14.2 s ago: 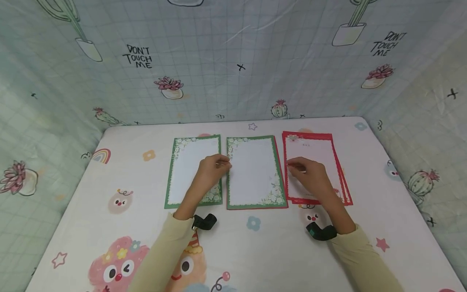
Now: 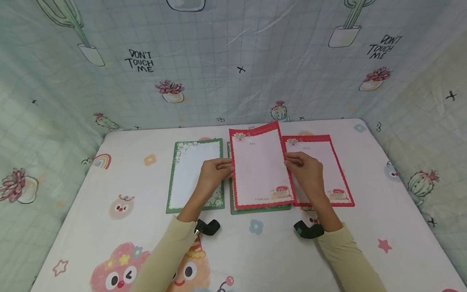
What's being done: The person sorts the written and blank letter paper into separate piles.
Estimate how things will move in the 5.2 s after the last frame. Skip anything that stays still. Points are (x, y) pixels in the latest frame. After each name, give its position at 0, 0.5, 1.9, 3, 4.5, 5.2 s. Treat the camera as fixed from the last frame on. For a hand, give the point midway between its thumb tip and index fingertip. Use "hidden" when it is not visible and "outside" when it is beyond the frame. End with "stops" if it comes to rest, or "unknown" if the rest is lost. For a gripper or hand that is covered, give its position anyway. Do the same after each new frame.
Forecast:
red-bordered pink letter paper: (260, 167) (263, 165) (299, 167) (315, 165) stops
left hand: (232, 164) (233, 163) (268, 163) (288, 162) (282, 161) (246, 162)
right hand: (285, 158) (287, 157) (328, 163) (342, 159) (343, 164) (332, 169)

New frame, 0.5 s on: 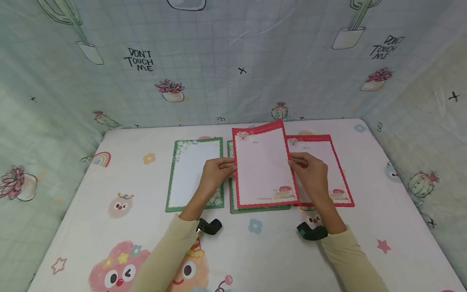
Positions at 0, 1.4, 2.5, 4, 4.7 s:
red-bordered pink letter paper: (264, 165) (301, 168) (317, 166) stops
left hand: (234, 164) (269, 163) (289, 162) (283, 162) (247, 163)
right hand: (289, 158) (330, 164) (343, 159) (343, 164) (332, 170)

